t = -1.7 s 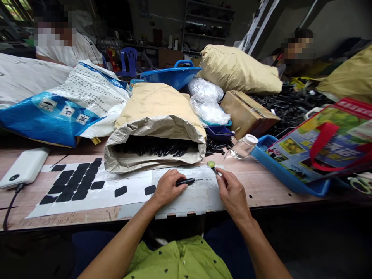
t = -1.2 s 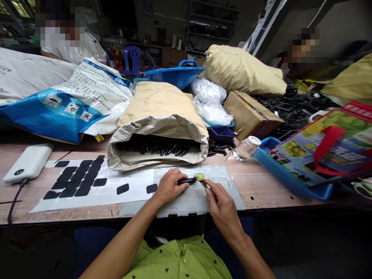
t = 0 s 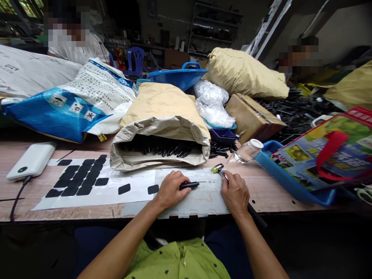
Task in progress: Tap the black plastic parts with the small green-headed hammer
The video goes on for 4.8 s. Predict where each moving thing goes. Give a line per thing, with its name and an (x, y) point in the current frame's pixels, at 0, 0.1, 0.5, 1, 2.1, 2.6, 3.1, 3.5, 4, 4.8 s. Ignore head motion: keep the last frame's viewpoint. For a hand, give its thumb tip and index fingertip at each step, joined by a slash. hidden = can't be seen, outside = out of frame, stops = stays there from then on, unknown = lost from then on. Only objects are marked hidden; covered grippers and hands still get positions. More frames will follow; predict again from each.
small green-headed hammer: (221, 173) (221, 173) (221, 173) (222, 173) (222, 173) (221, 173) (208, 185) (203, 187) (204, 183) (224, 174)
black plastic part: (189, 185) (195, 200) hidden hidden hidden hidden hidden hidden hidden hidden
black plastic part: hidden hidden hidden hidden (194, 152) (187, 183) (188, 184) (187, 184) (188, 183) (194, 209)
left hand: (189, 189)/(191, 185) (195, 206)/(199, 201) (178, 236)/(181, 227) (200, 180)/(202, 181) (193, 154)/(191, 153) (189, 185)/(189, 180) (189, 186)/(189, 182) (189, 185)/(189, 182) (189, 186)/(189, 182) (194, 213)/(196, 208)
right hand: (225, 178)/(224, 172) (225, 178)/(224, 172) (225, 178)/(224, 172) (225, 179)/(224, 172) (225, 179)/(224, 172) (225, 178)/(223, 172) (213, 191)/(208, 181) (209, 193)/(203, 184) (210, 190)/(204, 181) (227, 179)/(226, 173)

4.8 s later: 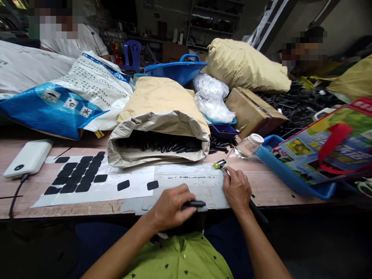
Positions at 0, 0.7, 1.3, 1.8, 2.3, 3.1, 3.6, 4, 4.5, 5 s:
small green-headed hammer: (224, 169) (223, 169) (224, 169) (224, 169) (224, 169) (207, 181) (195, 184) (220, 169) stops
left hand: (194, 208)/(196, 203) (172, 234)/(177, 224) (204, 206)/(207, 210) (195, 151)/(192, 150) (192, 183)/(191, 181) stops
right hand: (227, 175)/(226, 168) (227, 175)/(226, 168) (227, 174)/(226, 168) (227, 175)/(226, 168) (227, 174)/(226, 168) (211, 189)/(206, 179) (202, 190)/(196, 181) (225, 174)/(222, 168) (223, 174)/(222, 168) (222, 173)/(222, 169)

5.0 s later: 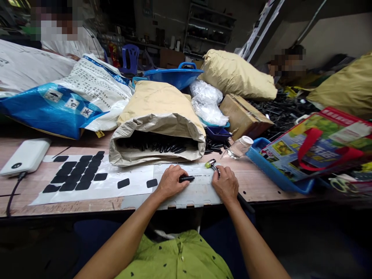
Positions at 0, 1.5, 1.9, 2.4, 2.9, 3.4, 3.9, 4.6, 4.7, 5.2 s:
small green-headed hammer: (214, 168) (214, 167) (214, 167) (214, 167) (214, 168) (214, 168) (214, 167) (206, 174) (202, 178) (197, 177)
black plastic part: hidden hidden hidden hidden hidden (182, 149) (185, 146) (183, 177) stops
left hand: (187, 181)/(188, 178) (176, 235)/(177, 226) (189, 152)/(189, 150) (177, 151)/(182, 141) (172, 157)/(178, 144) (180, 149)/(179, 149) (184, 151)/(183, 148) (185, 180)/(185, 177) stops
right hand: (217, 172)/(217, 168) (217, 172)/(217, 167) (217, 172)/(217, 167) (217, 171)/(217, 167) (217, 171)/(217, 167) (217, 172)/(217, 167) (217, 172)/(217, 167) (211, 179)/(207, 171) (206, 183)/(202, 174) (201, 184)/(196, 174)

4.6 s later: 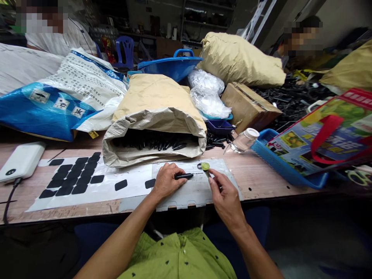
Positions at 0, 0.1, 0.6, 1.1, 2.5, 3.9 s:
small green-headed hammer: (208, 172) (203, 177) (197, 176) (218, 165) (220, 163) (205, 174)
left hand: (185, 179)/(186, 175) (185, 179)/(186, 175) (186, 179)/(186, 175) (185, 180)/(185, 176) (197, 164)/(195, 164) (189, 179)/(189, 175)
right hand: (212, 178)/(209, 169) (207, 182)/(203, 173) (202, 183)/(197, 173) (221, 170)/(219, 164) (223, 168)/(223, 162) (210, 179)/(206, 171)

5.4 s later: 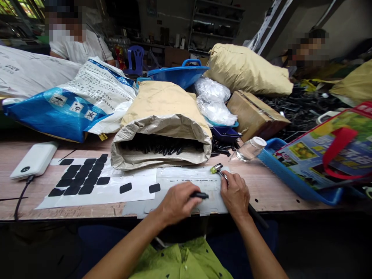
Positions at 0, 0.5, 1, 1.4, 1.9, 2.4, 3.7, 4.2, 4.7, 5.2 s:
small green-headed hammer: (220, 173) (221, 172) (221, 173) (221, 173) (223, 173) (206, 183) (222, 172) stops
black plastic part: hidden hidden hidden (189, 158) (191, 181) (191, 181) (192, 181) (193, 234) hidden hidden
left hand: (202, 202)/(203, 199) (183, 249)/(187, 241) (184, 149)/(181, 148) (189, 162)/(187, 160) (191, 184)/(189, 180) (191, 183)/(192, 179) (191, 183)/(191, 179) (192, 237)/(193, 231) unknown
right hand: (225, 178)/(224, 172) (225, 178)/(224, 172) (225, 179)/(224, 172) (224, 178)/(223, 172) (226, 178)/(224, 172) (210, 190)/(205, 180) (225, 177)/(225, 171) stops

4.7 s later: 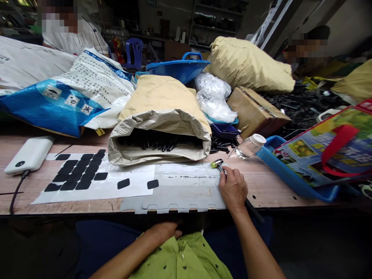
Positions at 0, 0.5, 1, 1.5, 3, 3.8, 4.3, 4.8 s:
small green-headed hammer: (221, 168) (221, 168) (221, 168) (221, 169) (201, 181) (221, 168) stops
black plastic part: hidden hidden hidden (185, 167) (187, 179) (188, 181) (187, 180) (199, 228)
right hand: (224, 173)/(224, 168) (224, 173)/(224, 167) (224, 173)/(223, 168) (224, 173)/(223, 168) (205, 188)/(199, 179) (224, 173)/(223, 168) stops

